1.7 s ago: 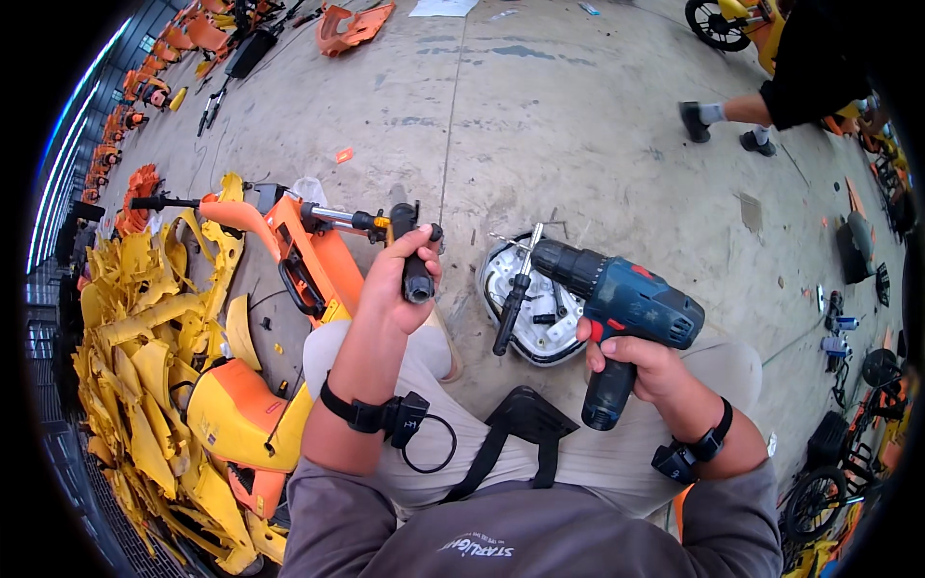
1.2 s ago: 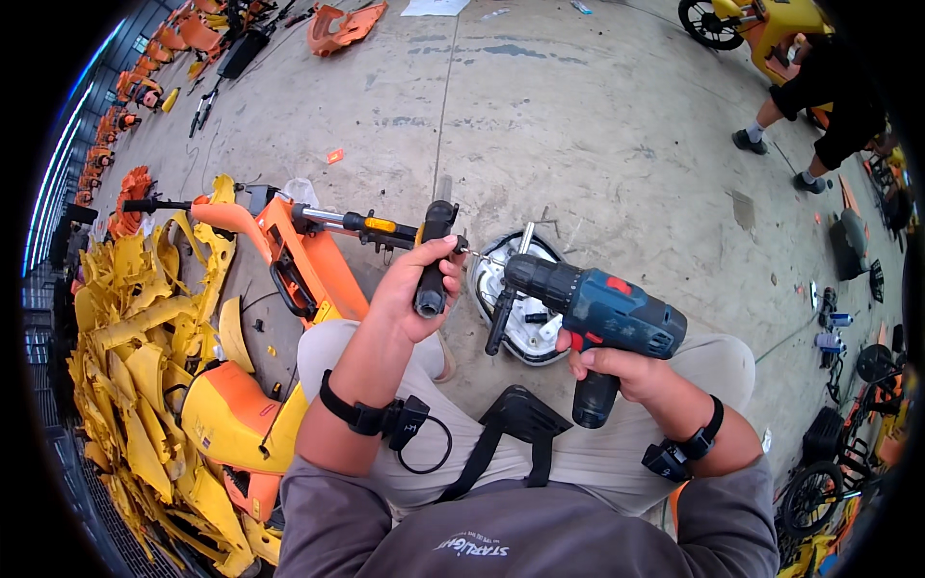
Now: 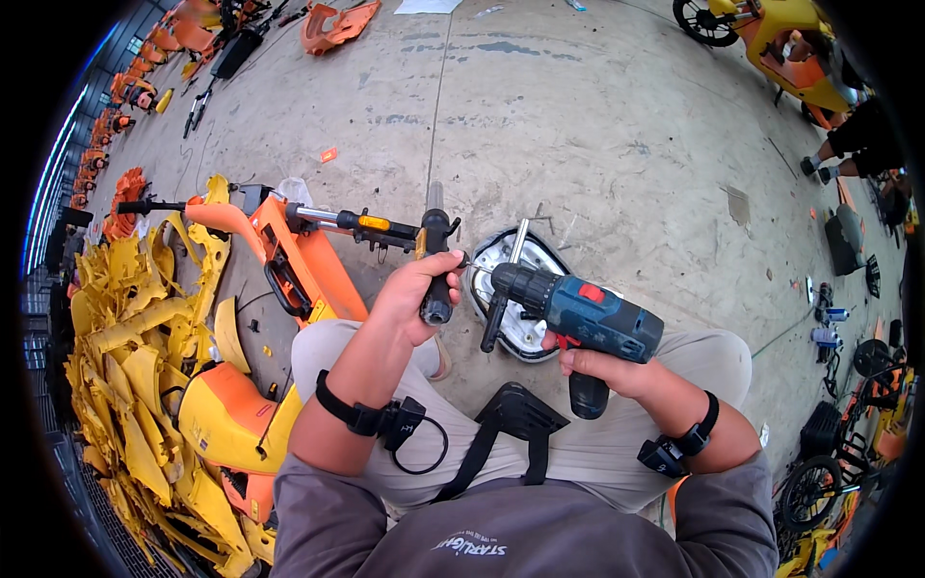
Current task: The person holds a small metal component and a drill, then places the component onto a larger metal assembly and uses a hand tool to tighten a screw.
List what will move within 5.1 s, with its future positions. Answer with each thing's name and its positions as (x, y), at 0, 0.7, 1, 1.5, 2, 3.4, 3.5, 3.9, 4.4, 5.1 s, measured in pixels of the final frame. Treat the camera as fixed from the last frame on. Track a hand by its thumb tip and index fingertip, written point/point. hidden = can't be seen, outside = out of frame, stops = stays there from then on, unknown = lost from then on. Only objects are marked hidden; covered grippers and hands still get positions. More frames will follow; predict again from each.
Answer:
blue cordless drill: (587, 316) (578, 309) (583, 305) (557, 301) (557, 278) (533, 320) (543, 316) (577, 288) (652, 269) (590, 248)
black and chrome fork shock absorber: (435, 243) (440, 244) (454, 238) (457, 240) (447, 224) (494, 238) (503, 236) (529, 231) (546, 274) (518, 301)
left hand: (458, 252)/(456, 257) (465, 253)/(464, 258) (469, 248)/(466, 254) (447, 242)/(442, 245) (443, 229)/(439, 229) (489, 262)/(488, 264) (498, 260)/(496, 262) (523, 254)/(518, 256) (521, 299)/(517, 285) (497, 326)/(493, 314)
right hand: (566, 360)/(554, 329) (558, 348)/(543, 320) (556, 342)/(541, 323) (538, 344)/(529, 324) (535, 317)/(526, 300) (544, 347)/(544, 310) (551, 342)/(552, 307) (573, 317)/(576, 293) (631, 269)/(630, 273) (565, 258)/(566, 262)

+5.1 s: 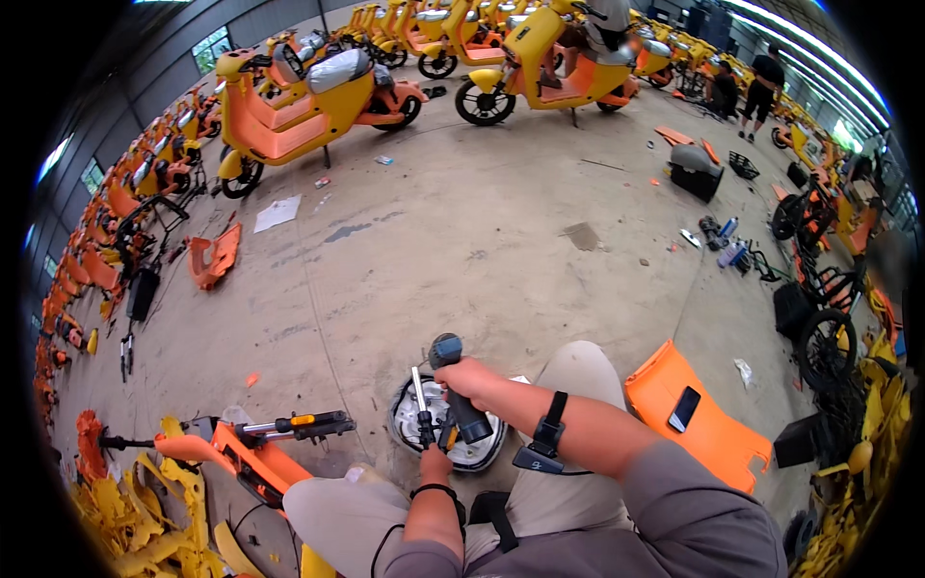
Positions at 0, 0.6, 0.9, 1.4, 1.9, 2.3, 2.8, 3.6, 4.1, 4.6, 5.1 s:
blue cordless drill: (449, 361) (449, 372) (443, 373) (453, 370) (444, 352) (455, 344) (454, 351) (442, 332) (440, 402) (435, 422) (435, 439)
black and chrome fork shock absorber: (448, 431) (452, 439) (448, 445) hidden hidden hidden hidden (467, 422) stops
small black rubber bushing: hidden hidden hidden hidden hidden hidden hidden (330, 329) (325, 375) (312, 388) (325, 394)
left hand: (445, 458)/(437, 451) (442, 457)/(437, 453) (438, 459)/(435, 457) (440, 465)/(430, 459) (445, 463)/(435, 458) (423, 456)/(414, 452) (433, 465)/(418, 452) (321, 356)/(324, 348) (308, 376)/(332, 370) (294, 388)/(320, 382) (308, 397)/(335, 388)
right hand: (435, 379)/(439, 381) (435, 387)/(440, 389) (431, 387)/(436, 395) (437, 387)/(441, 392) (422, 366)/(420, 373) (430, 357)/(427, 364) (431, 366)/(427, 371) (444, 350)/(416, 353) (439, 429)/(413, 397) (432, 452)/(409, 413) (418, 425)/(417, 431)

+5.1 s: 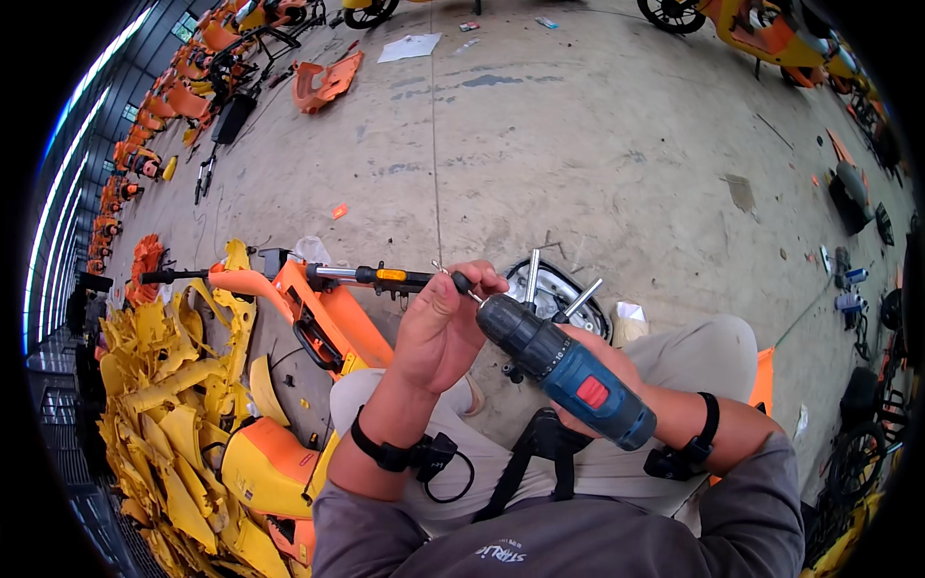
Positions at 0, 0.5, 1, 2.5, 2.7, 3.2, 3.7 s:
blue cordless drill: (572, 376) (565, 387) (581, 376) (651, 294) (658, 265) (603, 330) (527, 311)
small black rubber bushing: (460, 282) (468, 295) (484, 287) (388, 228) (397, 228) (421, 227) (379, 240)
left hand: (434, 279)/(477, 276) (448, 295)/(489, 294) (468, 293)/(502, 284) (372, 227)/(391, 222) (390, 216)/(406, 209) (405, 224)/(430, 211) (362, 247)/(390, 226)
right hand: (559, 351)/(553, 357) (554, 359)/(539, 362) (561, 387)/(548, 330) (619, 327)/(606, 283) (646, 269)/(636, 264) (601, 349)/(605, 327) (546, 320)/(545, 295)

